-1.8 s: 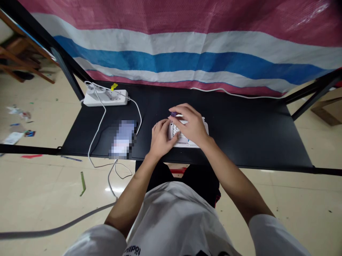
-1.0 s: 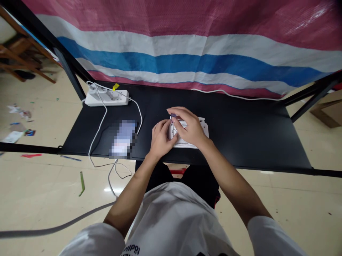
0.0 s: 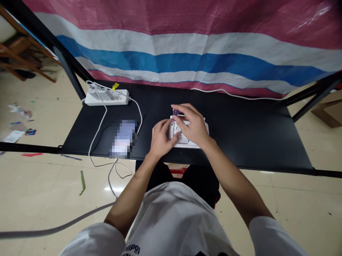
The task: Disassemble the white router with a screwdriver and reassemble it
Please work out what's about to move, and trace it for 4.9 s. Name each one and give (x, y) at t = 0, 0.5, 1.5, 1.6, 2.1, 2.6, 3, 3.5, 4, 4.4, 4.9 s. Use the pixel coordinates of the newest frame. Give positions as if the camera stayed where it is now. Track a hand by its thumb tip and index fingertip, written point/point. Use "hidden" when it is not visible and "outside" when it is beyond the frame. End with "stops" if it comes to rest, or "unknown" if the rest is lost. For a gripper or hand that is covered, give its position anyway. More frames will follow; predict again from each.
left hand: (178, 134)/(174, 120) (178, 134)/(174, 120) (178, 134)/(174, 120) (178, 134)/(174, 120) (178, 134)/(174, 120) (178, 134)/(174, 121) (179, 135)/(174, 121) (185, 151)/(173, 118) stops
right hand: (176, 116)/(169, 106) (174, 117)/(167, 111) (175, 119)/(165, 110) (176, 118)/(165, 109) (176, 118)/(167, 109) (173, 119)/(166, 110) (173, 119)/(167, 113) (173, 119)/(166, 111) (175, 119)/(168, 111) (174, 119)/(165, 112) (187, 115)/(181, 102)

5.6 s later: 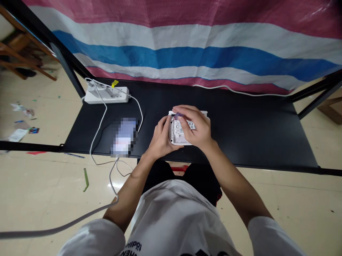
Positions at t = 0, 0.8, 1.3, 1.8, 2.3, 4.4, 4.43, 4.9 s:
purple-handled screwdriver: (177, 117) (175, 114) (173, 114) (171, 117) (173, 115) (174, 132) (174, 133) (172, 135)
right hand: (182, 120)/(174, 109) (172, 116)/(170, 110) (173, 115)/(166, 107) (171, 119)/(163, 108) (174, 117)/(166, 108) (172, 136)/(163, 127) (172, 138)/(163, 129) (171, 137)/(162, 131)

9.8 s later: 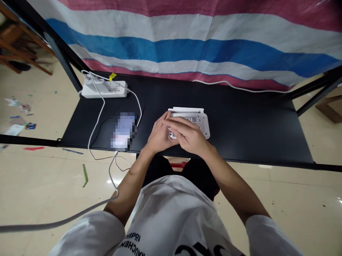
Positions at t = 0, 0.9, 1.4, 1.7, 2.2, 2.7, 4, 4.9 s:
purple-handled screwdriver: (170, 129) (172, 126) (173, 131) (173, 130) (171, 129) (173, 131) (174, 128) (188, 120)
right hand: (172, 130)/(159, 124) (171, 129)/(163, 123) (169, 132)/(163, 126) (171, 130)/(165, 125) (171, 131)/(162, 125) (171, 132)/(163, 128) (176, 128)/(168, 122) (197, 123)/(198, 110)

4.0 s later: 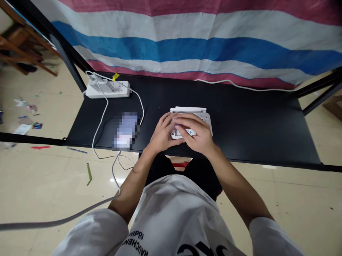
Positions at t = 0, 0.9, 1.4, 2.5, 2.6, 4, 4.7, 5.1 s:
purple-handled screwdriver: (177, 127) (192, 120) (253, 128) (234, 111) (210, 108) (175, 106) (174, 108) (172, 110)
left hand: (184, 140)/(183, 117) (179, 130)/(182, 128) (214, 118)/(217, 116) (180, 142)/(169, 111) (181, 143)/(171, 110) (182, 140)/(174, 111) stops
right hand: (180, 127)/(172, 121) (201, 122)/(202, 110) (271, 130)/(279, 127) (249, 110)/(260, 102) (224, 105)/(231, 94) (171, 108)/(171, 103) (173, 109)/(164, 104) (171, 109)/(164, 104)

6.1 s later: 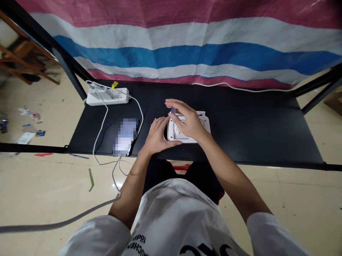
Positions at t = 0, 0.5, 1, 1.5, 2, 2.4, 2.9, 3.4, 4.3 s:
purple-handled screwdriver: (173, 112) (172, 113) (172, 112) (172, 113) (176, 109) (174, 112) (175, 109) (174, 113) (201, 118)
right hand: (172, 113)/(164, 106) (173, 112)/(166, 105) (171, 115)/(162, 108) (172, 114)/(162, 107) (178, 109)/(170, 98) (171, 113)/(167, 106) (176, 110)/(168, 97) (172, 116)/(164, 106) (208, 110)/(214, 110)

